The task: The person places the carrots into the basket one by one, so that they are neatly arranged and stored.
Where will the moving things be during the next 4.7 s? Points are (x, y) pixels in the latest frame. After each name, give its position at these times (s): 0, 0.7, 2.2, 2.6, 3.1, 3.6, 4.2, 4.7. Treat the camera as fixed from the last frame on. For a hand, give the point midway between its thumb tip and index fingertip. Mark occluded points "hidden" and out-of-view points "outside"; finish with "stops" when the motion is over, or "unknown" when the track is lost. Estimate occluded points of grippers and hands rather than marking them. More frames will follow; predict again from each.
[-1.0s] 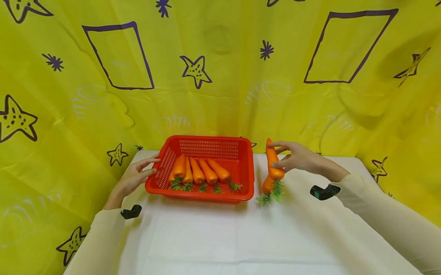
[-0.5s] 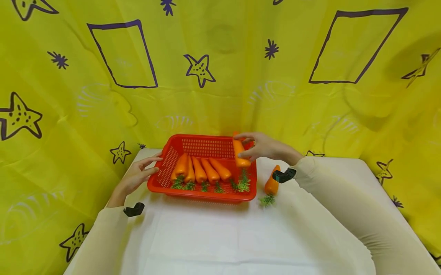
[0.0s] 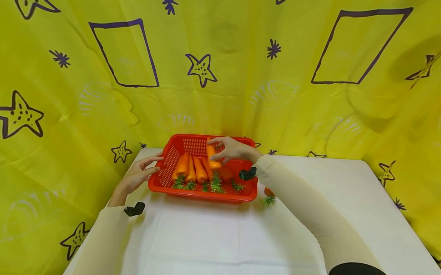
orange carrot with green leaves: (213, 157) (198, 164) (193, 164) stops
right hand: (211, 152) (196, 158) (198, 154) (216, 145) (254, 146) (291, 157) (293, 162) (284, 170)

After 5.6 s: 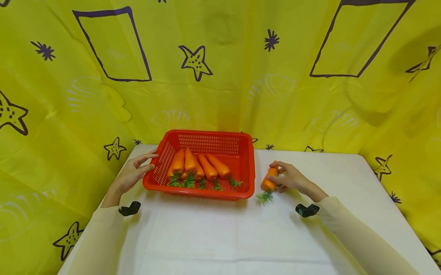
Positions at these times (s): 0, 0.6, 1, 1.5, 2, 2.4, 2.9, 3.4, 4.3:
orange carrot with green leaves: (270, 178) (269, 177) (270, 179) (278, 177) (285, 167) (284, 164) (267, 159) (232, 155) (204, 161)
right hand: (271, 173) (269, 173) (270, 174) (276, 171) (283, 160) (282, 157) (266, 151) (232, 150) (203, 156)

